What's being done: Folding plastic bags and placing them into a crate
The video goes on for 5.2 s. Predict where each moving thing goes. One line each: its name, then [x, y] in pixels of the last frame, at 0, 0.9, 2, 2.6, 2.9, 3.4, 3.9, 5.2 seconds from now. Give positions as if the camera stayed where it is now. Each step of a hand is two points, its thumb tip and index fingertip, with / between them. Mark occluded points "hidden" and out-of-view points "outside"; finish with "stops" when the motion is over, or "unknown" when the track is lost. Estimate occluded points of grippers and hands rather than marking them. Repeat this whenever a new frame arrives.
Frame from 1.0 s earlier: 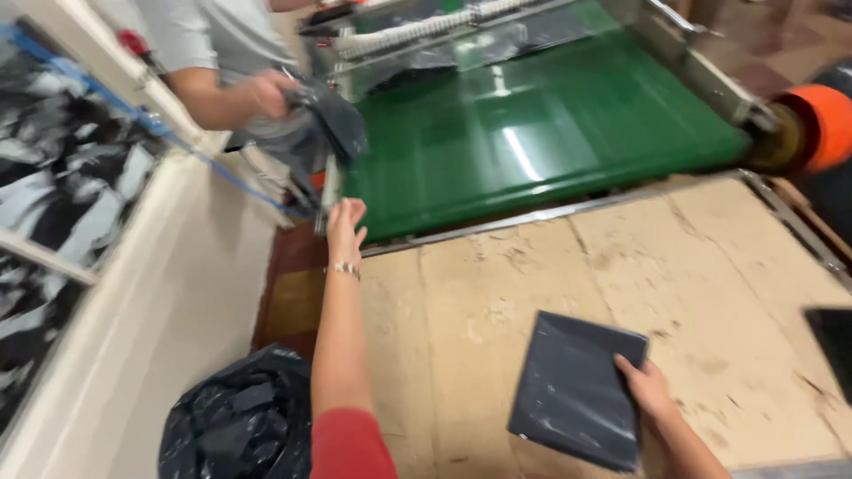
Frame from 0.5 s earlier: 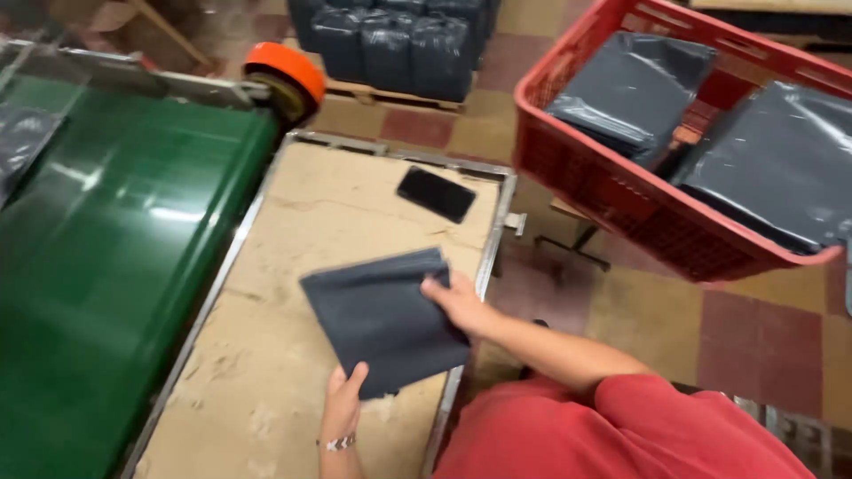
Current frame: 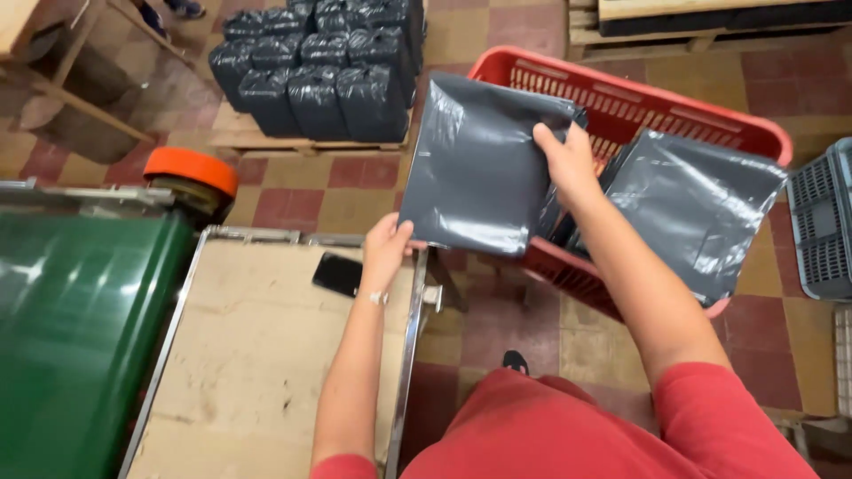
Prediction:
folded black plastic bag: [485, 165] [512, 161] [516, 165] [516, 156] stops
left hand: [411, 225]/[413, 216] [539, 206]/[501, 164] [544, 213]/[508, 169] [435, 352]/[430, 334] [410, 417]/[407, 395] outside outside outside
right hand: [535, 125]/[538, 117] [494, 133]/[493, 103] [503, 138]/[505, 105] [563, 222]/[568, 181] [525, 300]/[525, 261] outside/[330, 458] [323, 468]/[303, 436] [388, 451]/[385, 441]

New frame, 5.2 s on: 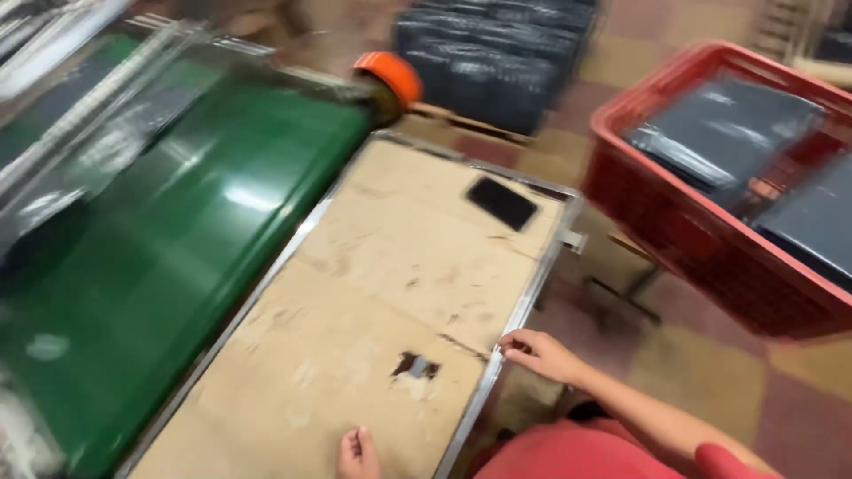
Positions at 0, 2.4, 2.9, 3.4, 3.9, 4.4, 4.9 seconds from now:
folded black plastic bag: [722, 133] [722, 133] outside outside outside outside outside
red plastic crate: [739, 193] outside outside outside outside outside outside
right hand: [508, 351]/[502, 346] outside outside outside outside outside outside

